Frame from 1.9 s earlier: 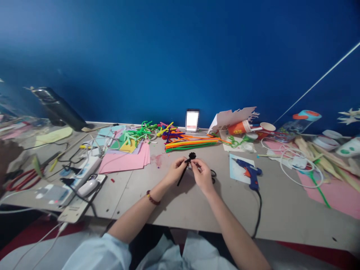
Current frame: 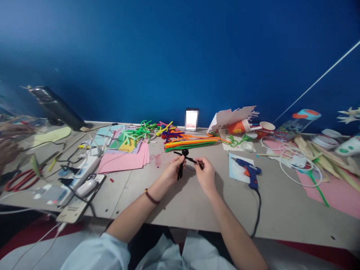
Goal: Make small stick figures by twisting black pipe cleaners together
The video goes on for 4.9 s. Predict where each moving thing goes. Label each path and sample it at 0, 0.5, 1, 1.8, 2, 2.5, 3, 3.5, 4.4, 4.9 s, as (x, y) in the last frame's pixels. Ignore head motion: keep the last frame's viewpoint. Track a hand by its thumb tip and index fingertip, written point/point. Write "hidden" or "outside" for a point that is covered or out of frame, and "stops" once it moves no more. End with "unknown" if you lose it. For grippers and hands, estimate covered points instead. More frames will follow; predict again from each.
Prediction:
black pipe cleaner stick figure: (184, 157) (189, 157) (188, 157) (189, 158) (188, 158) (187, 158) (188, 162) (191, 159) stops
left hand: (185, 156)/(183, 161) (189, 159)/(188, 159) (188, 160)/(187, 159) (189, 160)/(187, 159) (189, 160)/(187, 160) (189, 160)/(187, 160) (189, 164)/(189, 164) (191, 162)/(189, 161) (184, 161)/(188, 158) (184, 162)/(188, 158)

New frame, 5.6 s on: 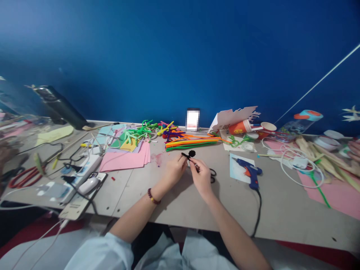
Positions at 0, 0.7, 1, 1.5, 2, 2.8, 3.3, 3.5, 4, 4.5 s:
black pipe cleaner stick figure: (190, 157) (183, 153) (194, 167) (189, 157) (191, 158) stops
left hand: (185, 160)/(187, 162) (183, 153)/(183, 160) (192, 167)/(188, 175) (188, 158)/(188, 165) (188, 161)/(191, 163) (192, 160)/(192, 165) (191, 160)/(189, 157) (192, 161)/(188, 157) (193, 162)/(187, 157) (193, 161)/(188, 161)
right hand: (192, 162)/(188, 160) (191, 161)/(190, 163) (193, 162)/(194, 165) (204, 156)/(203, 153) (191, 161)/(191, 160) (194, 160)/(192, 159) (193, 160)/(194, 158) (193, 160)/(193, 159) (192, 160)/(189, 160) (193, 160)/(193, 160)

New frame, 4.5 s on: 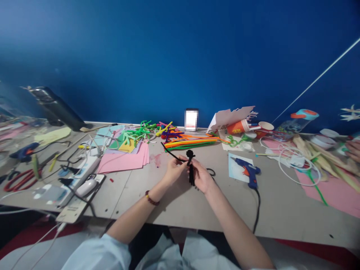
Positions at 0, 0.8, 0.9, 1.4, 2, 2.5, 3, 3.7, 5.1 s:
black pipe cleaner stick figure: (190, 160) (191, 160) (194, 160) (189, 160) (180, 170) (178, 173) (174, 178) (187, 161) (185, 161)
left hand: (191, 162)/(187, 162) (191, 163)/(191, 164) (192, 164)/(192, 165) (189, 167)/(192, 165) (185, 163)/(184, 164) (182, 162)/(182, 162) unknown
right hand: (192, 160)/(192, 160) (193, 159)/(194, 160) (195, 158)/(196, 160) (191, 161)/(191, 162) (186, 171)/(181, 173) (182, 173)/(182, 171) (180, 177)/(177, 178) (191, 162)/(190, 159) (192, 164)/(187, 162)

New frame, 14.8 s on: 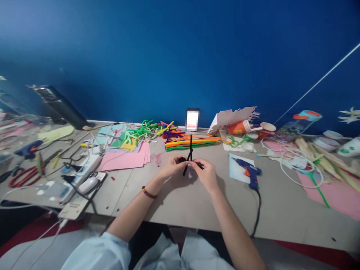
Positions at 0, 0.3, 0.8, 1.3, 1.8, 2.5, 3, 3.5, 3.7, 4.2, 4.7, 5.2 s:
right hand: (191, 162)/(191, 164) (192, 160)/(196, 161) (190, 163)/(189, 161) (191, 165)/(188, 164) (192, 161)/(190, 160) (191, 161)/(191, 159) (191, 162)/(188, 157) (192, 165)/(189, 159) (192, 162)/(190, 162) (193, 160)/(193, 161) (191, 162)/(189, 162) (191, 164)/(190, 164)

